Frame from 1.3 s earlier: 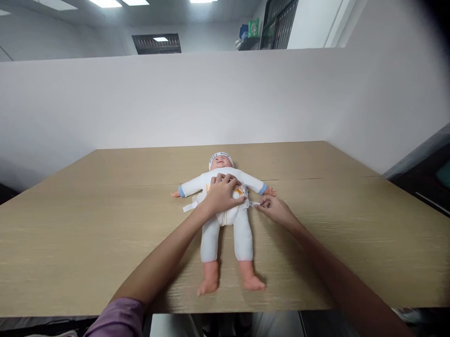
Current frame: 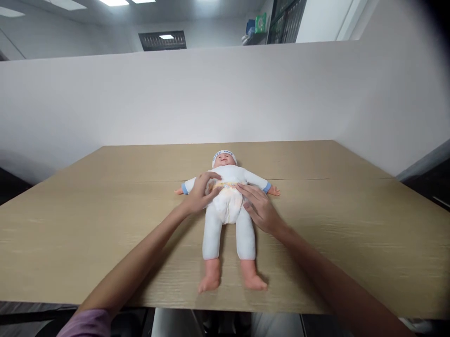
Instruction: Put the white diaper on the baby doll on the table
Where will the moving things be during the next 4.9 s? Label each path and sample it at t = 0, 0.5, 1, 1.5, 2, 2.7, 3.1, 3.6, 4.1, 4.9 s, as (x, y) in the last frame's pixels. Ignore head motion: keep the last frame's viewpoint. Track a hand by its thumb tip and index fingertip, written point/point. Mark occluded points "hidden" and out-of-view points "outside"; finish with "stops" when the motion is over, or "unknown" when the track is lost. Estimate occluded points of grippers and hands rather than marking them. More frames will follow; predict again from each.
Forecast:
left hand: (220, 187)/(221, 180) (199, 202)/(195, 203) (209, 183)/(204, 193) (212, 187)/(208, 188) (220, 219)/(219, 223) (224, 220)/(216, 225) (223, 220)/(219, 222) (222, 216)/(209, 210) (223, 219)/(222, 215) (218, 213)/(217, 212)
right hand: (245, 203)/(236, 187) (211, 191)/(219, 190) (211, 191)/(220, 190) (219, 186)/(225, 191) (228, 221)/(229, 215) (236, 224)/(232, 221) (235, 228)/(231, 219) (238, 218)/(245, 213) (238, 217)/(240, 218) (238, 215)/(241, 217)

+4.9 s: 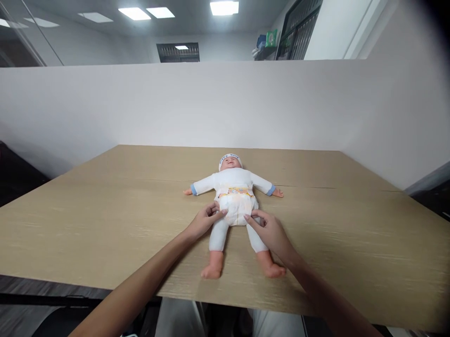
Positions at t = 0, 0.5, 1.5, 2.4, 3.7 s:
baby doll in white outfit: (235, 197) (235, 197) (270, 247) outside outside
white diaper: (236, 207) (235, 206) (289, 278) outside outside
left hand: (227, 211)/(225, 211) (213, 202)/(218, 209) (214, 240)/(200, 225) outside unknown
right hand: (245, 215)/(247, 218) (255, 212)/(255, 213) (278, 213)/(271, 198) outside outside

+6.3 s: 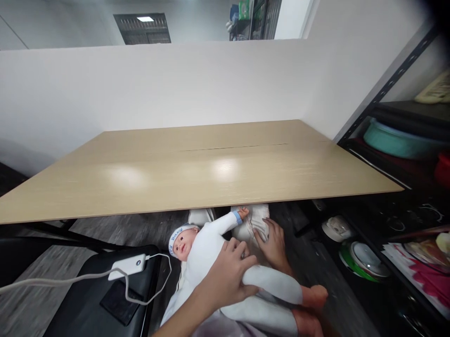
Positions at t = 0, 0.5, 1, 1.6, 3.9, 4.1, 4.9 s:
baby doll in white outfit: (225, 273) (224, 272) (224, 273) (224, 269) (226, 270) (225, 269) (212, 255)
white diaper: (255, 227) (249, 227) (247, 230) (247, 231) (242, 210) stops
left hand: (262, 295)/(256, 269) (270, 299)/(257, 270) (273, 300)/(258, 270) (273, 300)/(257, 270) (272, 305)/(261, 270) (271, 304)/(260, 270) unknown
right hand: (256, 229)/(264, 219) (249, 220)/(248, 208) (251, 212)/(247, 211) (242, 212)/(241, 206) (267, 212)/(261, 213) (260, 217)/(256, 211) (226, 231)/(212, 220)

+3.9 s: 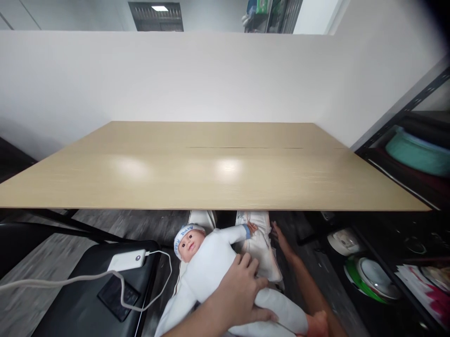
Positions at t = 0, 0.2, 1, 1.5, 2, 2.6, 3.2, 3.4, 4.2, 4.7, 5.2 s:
baby doll in white outfit: (229, 279) (229, 278) (217, 264) (237, 228) (236, 218) (228, 175) (228, 147) (227, 147) (227, 141) stops
white diaper: (260, 245) (260, 245) (260, 245) (260, 245) (260, 245) (260, 245) (260, 245) (260, 245) (260, 245) (256, 243) (252, 219)
right hand: (276, 220)/(268, 220) (269, 226)/(264, 218) (235, 240)/(219, 226) (257, 195)/(254, 184) (266, 195)/(265, 188) (253, 166)/(253, 161) (249, 144)/(251, 140) (249, 143)/(250, 138) (261, 206)/(260, 201) (265, 235)/(267, 237) unknown

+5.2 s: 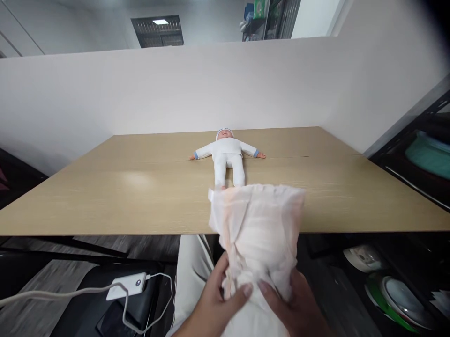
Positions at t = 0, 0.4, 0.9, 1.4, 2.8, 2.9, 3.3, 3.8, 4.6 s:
baby doll in white outfit: (227, 155) (227, 155) (227, 155) (227, 155) (223, 142) (222, 141) (221, 144) (225, 152) (225, 154)
white diaper: (257, 257) (232, 237) (233, 229) (232, 220) hidden hidden (230, 181) stops
left hand: (247, 289)/(242, 259) (229, 243)/(231, 240) (233, 251)/(234, 248) (203, 196)/(215, 185) (235, 147)/(237, 138) (234, 143)/(236, 137) (234, 152)/(237, 143) (219, 182)/(225, 170) (210, 186)/(219, 183)

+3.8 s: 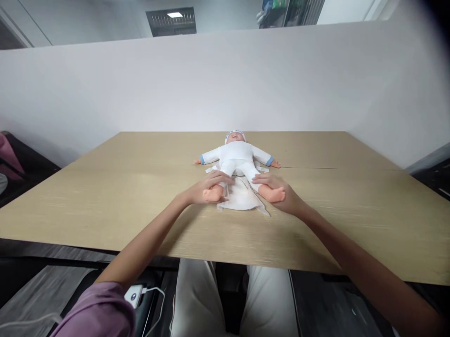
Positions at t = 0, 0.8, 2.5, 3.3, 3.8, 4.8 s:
baby doll in white outfit: (237, 161) (236, 162) (236, 174) stops
white diaper: (240, 194) (240, 194) (237, 180) (238, 186) stops
left hand: (229, 200)/(237, 184) (216, 199)/(228, 196) (223, 161)/(222, 165) (252, 174)/(250, 167) (250, 177)/(249, 165) (210, 180)/(207, 181)
right hand: (262, 192)/(252, 183) (268, 198)/(256, 195) unknown

